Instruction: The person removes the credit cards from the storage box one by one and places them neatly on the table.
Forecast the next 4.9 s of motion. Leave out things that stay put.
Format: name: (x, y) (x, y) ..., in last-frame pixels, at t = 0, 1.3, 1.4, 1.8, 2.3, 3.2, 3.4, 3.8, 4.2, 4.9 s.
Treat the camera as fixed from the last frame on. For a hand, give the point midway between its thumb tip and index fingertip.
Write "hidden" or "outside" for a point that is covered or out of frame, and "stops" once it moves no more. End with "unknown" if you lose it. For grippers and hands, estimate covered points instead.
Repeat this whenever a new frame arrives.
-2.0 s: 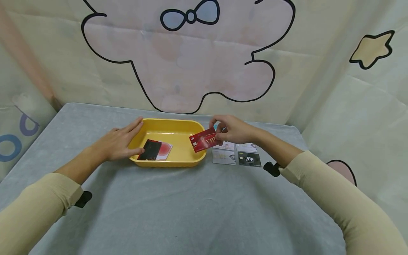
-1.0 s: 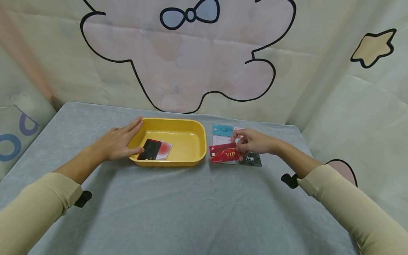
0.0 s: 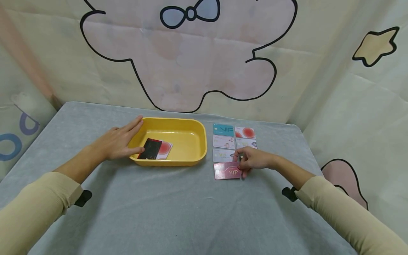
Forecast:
red VIP card: (228, 171) (218, 173) stops
right hand: (240, 166) (234, 154) (231, 149) (212, 131) (189, 129) (169, 139) (165, 139) (164, 138) (160, 139) (151, 138)

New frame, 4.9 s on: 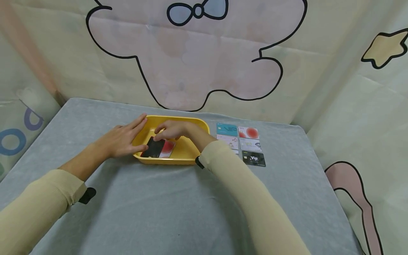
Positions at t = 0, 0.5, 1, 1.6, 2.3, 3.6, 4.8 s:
black card: (154, 147) (154, 147) (153, 148) (153, 147) (158, 146) (197, 137) (244, 160)
right hand: (155, 137) (153, 139) (152, 140) (156, 137) (164, 141) (204, 129) (255, 155)

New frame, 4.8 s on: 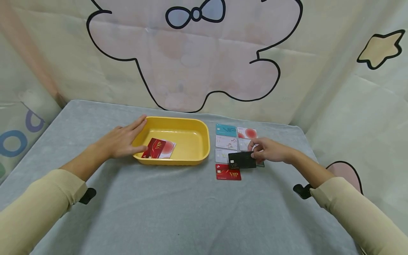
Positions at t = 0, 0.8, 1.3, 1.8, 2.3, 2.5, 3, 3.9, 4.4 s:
black card: (242, 160) (252, 171) stops
right hand: (254, 155) (265, 166) (266, 168) (266, 170) (267, 167) (264, 157) (234, 134) (202, 131) (192, 134)

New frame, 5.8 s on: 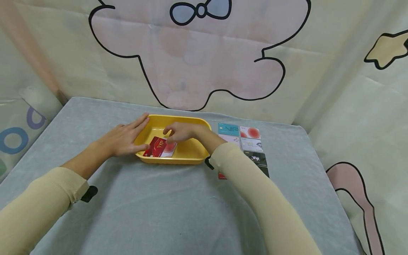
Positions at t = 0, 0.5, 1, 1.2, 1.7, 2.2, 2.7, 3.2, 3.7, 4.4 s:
red VIP card: (156, 147) (155, 147) (155, 148) (154, 148) (155, 147) (157, 145) (159, 144) (163, 146) (171, 147) (198, 144)
right hand: (167, 140) (161, 140) (158, 141) (157, 140) (159, 140) (162, 138) (164, 140) (167, 143) (175, 144) (206, 138)

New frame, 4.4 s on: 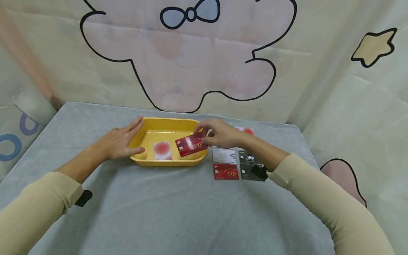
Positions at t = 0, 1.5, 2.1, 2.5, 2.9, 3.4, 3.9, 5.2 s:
red VIP card: (191, 145) (226, 187) (229, 189) (227, 189) stops
right hand: (199, 139) (236, 178) (241, 185) (240, 184) (238, 174) (214, 148) (196, 139) (169, 140)

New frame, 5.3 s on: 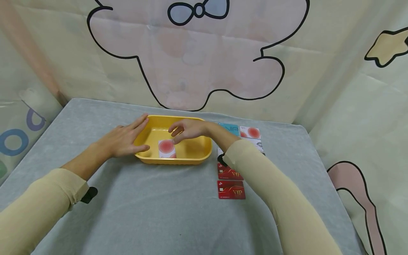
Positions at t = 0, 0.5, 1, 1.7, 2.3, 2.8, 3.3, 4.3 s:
white card with red circle: (167, 149) (167, 149) (167, 149) (167, 149) (168, 148) (169, 148) (175, 148) (206, 147)
right hand: (173, 138) (165, 139) (162, 141) (164, 141) (166, 140) (168, 138) (173, 138) (214, 140)

